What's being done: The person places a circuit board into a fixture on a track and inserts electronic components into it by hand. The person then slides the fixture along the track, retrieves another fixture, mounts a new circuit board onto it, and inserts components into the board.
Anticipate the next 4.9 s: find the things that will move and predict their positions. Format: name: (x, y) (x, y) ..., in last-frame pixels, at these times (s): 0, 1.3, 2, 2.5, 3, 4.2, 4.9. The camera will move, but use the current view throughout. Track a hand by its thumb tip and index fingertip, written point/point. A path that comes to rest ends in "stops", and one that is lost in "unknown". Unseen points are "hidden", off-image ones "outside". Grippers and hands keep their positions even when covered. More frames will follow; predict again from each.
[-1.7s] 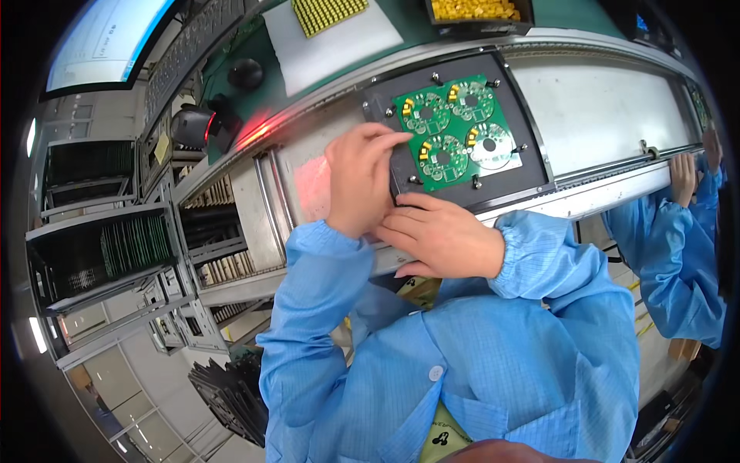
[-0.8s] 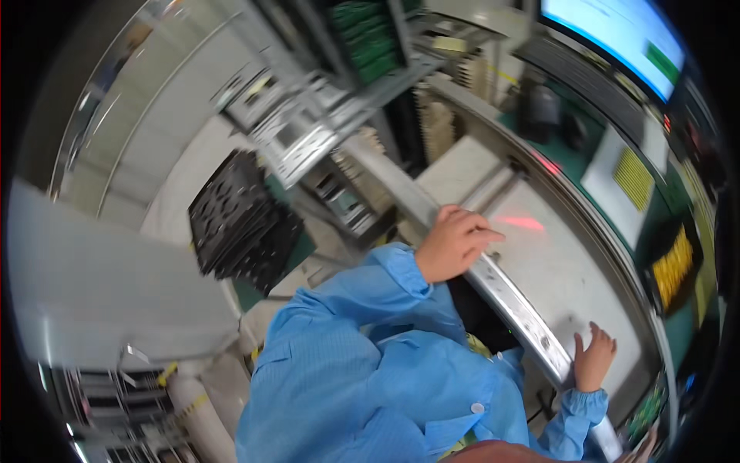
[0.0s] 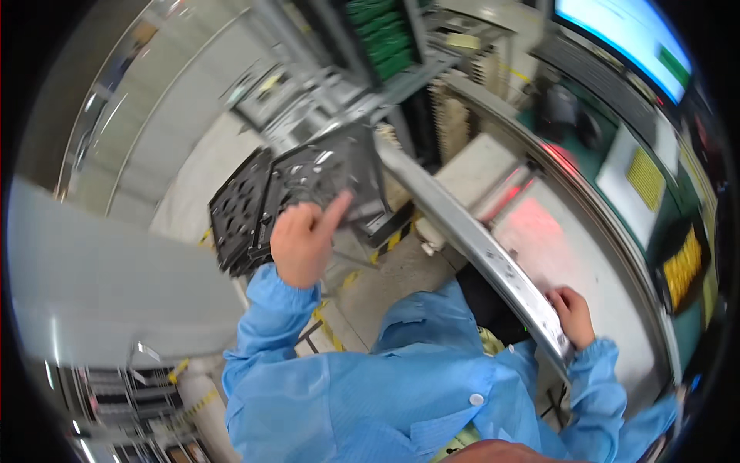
black fixture tray: (326, 185) (573, 222) (570, 215) (562, 218) (561, 218) (567, 227) (567, 227)
green four-circle circuit board: hidden hidden hidden (394, 10) (561, 139) (595, 152) (584, 128)
left hand: (334, 226)/(341, 196) (532, 192)/(541, 171) (528, 183)/(539, 161) (384, 14)/(383, 7) (529, 150)/(552, 147) (565, 155)/(586, 155) (554, 134)/(576, 131)
right hand: (552, 294)/(549, 298) (588, 271)/(588, 257) (589, 270)/(590, 251) (602, 254)/(608, 245) (601, 248)/(605, 240) (604, 248)/(609, 243) (605, 253)/(610, 247)

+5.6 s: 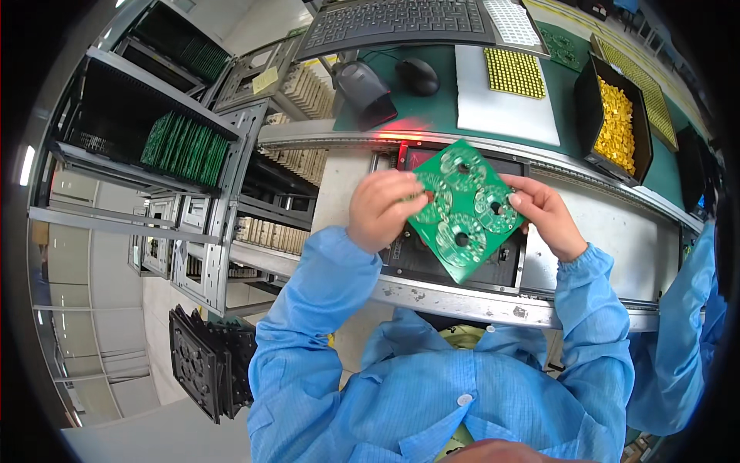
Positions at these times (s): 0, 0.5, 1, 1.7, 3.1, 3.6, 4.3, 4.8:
green four-circle circuit board: (462, 210) (404, 138) (399, 130) (405, 118) (475, 212) (482, 207) (487, 211) (489, 216)
left hand: (419, 201)/(423, 197) (356, 139)/(355, 138) (361, 138)/(356, 132) (351, 143)/(352, 144) (428, 201)/(439, 194) (451, 189)/(459, 182) (454, 174)/(462, 157) (476, 206)/(489, 185)
right hand: (512, 196)/(502, 174) (443, 129)/(443, 119) (441, 126)/(441, 113) (402, 138)/(405, 130) (499, 173)/(508, 164) (522, 187)/(530, 177) (503, 206)/(502, 177) (501, 192)/(503, 167)

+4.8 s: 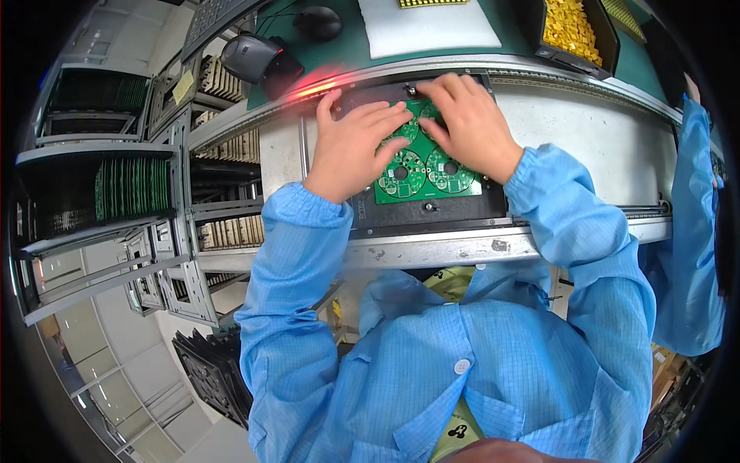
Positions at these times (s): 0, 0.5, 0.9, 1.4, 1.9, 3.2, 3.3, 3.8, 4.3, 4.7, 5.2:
green four-circle circuit board: (424, 152) (439, 148) stops
white foam pad with rows of yellow components: (428, 17) (428, 17) (428, 17) (428, 17) (428, 17) (404, 45) (404, 71) (434, 78) (430, 24) (432, 8) (436, 5)
left hand: (400, 146)/(408, 115) (384, 172)/(386, 139) (388, 199)/(387, 190) (450, 191)/(461, 164) (432, 31)/(434, 14) (402, 84)/(430, 59) (392, 113)/(429, 91) (397, 114)/(423, 111) (394, 31)/(344, 26) outside (431, 48)/(390, 3)
right hand: (428, 119)/(420, 87) (428, 117)/(423, 102) (423, 156)/(412, 116) (492, 191)/(496, 170) (506, 176)/(516, 162) (476, 30)/(468, 41) (491, 21)/(476, 34) (548, 66)/(533, 78) (511, 61)/(496, 72) (525, 74)/(524, 52) (501, 65)/(522, 19)

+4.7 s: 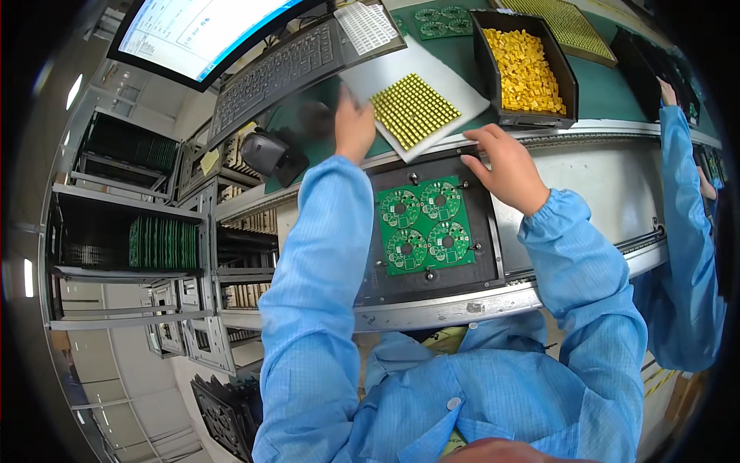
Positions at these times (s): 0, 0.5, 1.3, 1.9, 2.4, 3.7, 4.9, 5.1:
small yellow-black component: hidden hidden hidden hidden (421, 192) (438, 196) (444, 185) (445, 185)
left hand: (376, 104)/(351, 83) (402, 151)/(371, 113) (378, 137)/(381, 131) (377, 136)/(377, 132) (419, 196)/(419, 187) (442, 198)/(440, 194) (448, 188)/(451, 186) (448, 188)/(451, 186)
right hand: (467, 164)/(467, 145) (454, 157)/(468, 112) (444, 131)/(439, 124) (446, 126)/(446, 120) (507, 161)/(496, 164) (515, 162)/(509, 168) (509, 168)/(493, 167) (504, 171)/(490, 171)

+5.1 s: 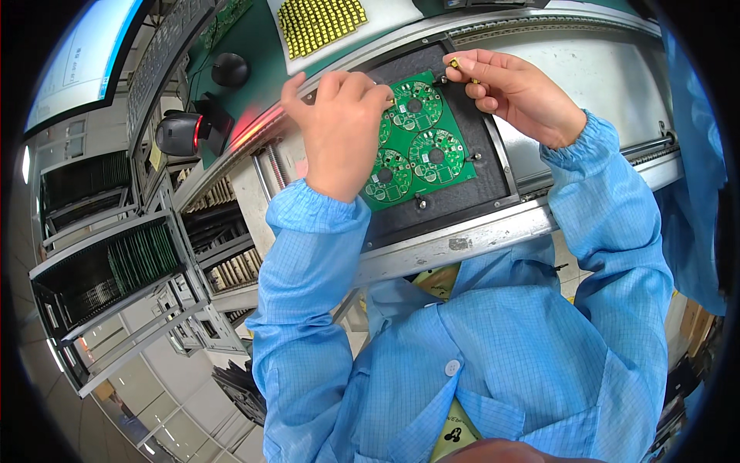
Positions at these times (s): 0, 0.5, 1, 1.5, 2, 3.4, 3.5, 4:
small yellow-black component: (390, 98) (420, 95) stops
small yellow-black component: (454, 63) (394, 150) (361, 189) (366, 191) (369, 195) (417, 155) stops
small yellow-black component: hidden hidden hidden hidden (335, 150) (352, 126) (353, 125) (358, 122)
left hand: (381, 104)/(383, 100) (340, 133)/(341, 125) (345, 148)/(366, 130) (349, 149)/(359, 139) (328, 154)/(332, 148) (350, 130)/(348, 127) (351, 131)/(350, 128) (356, 127)/(356, 124)
right hand: (461, 60)/(440, 64) (417, 146)/(408, 134) (400, 175)/(390, 168) (405, 178)/(395, 170) (408, 181)/(399, 173) (469, 82)/(445, 71) (464, 83)/(440, 82) (454, 95)/(433, 101)

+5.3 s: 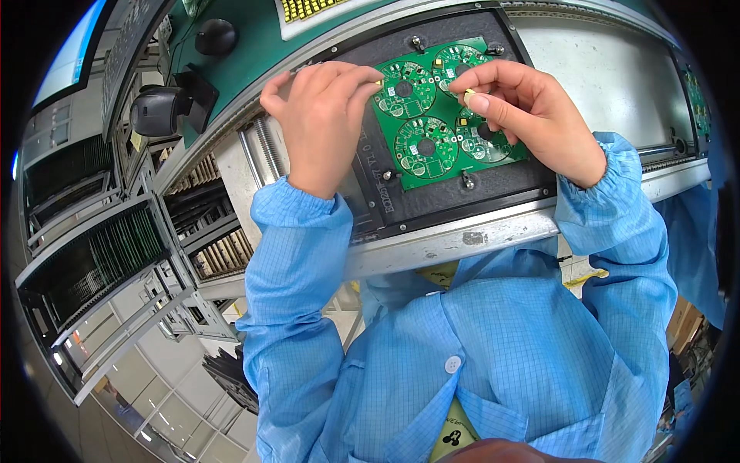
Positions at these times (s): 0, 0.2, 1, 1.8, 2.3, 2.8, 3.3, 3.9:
small yellow-black component: (379, 82) (382, 82) hidden (337, 95) stops
small yellow-black component: (469, 95) (471, 97) (427, 115) (415, 121) (358, 156) stops
left hand: (372, 87)/(372, 85) (372, 86)/(373, 84) (418, 124)/(422, 115) (393, 132)/(403, 126) (387, 97)/(392, 71) (283, 31)/(264, 20) (277, 30)/(275, 22) (265, 67)/(254, 46)
right hand: (470, 106)/(452, 90) (470, 108)/(454, 91) (460, 111)/(447, 88) (479, 66)/(460, 71) (482, 50)/(469, 56) outside/(508, 11) unknown

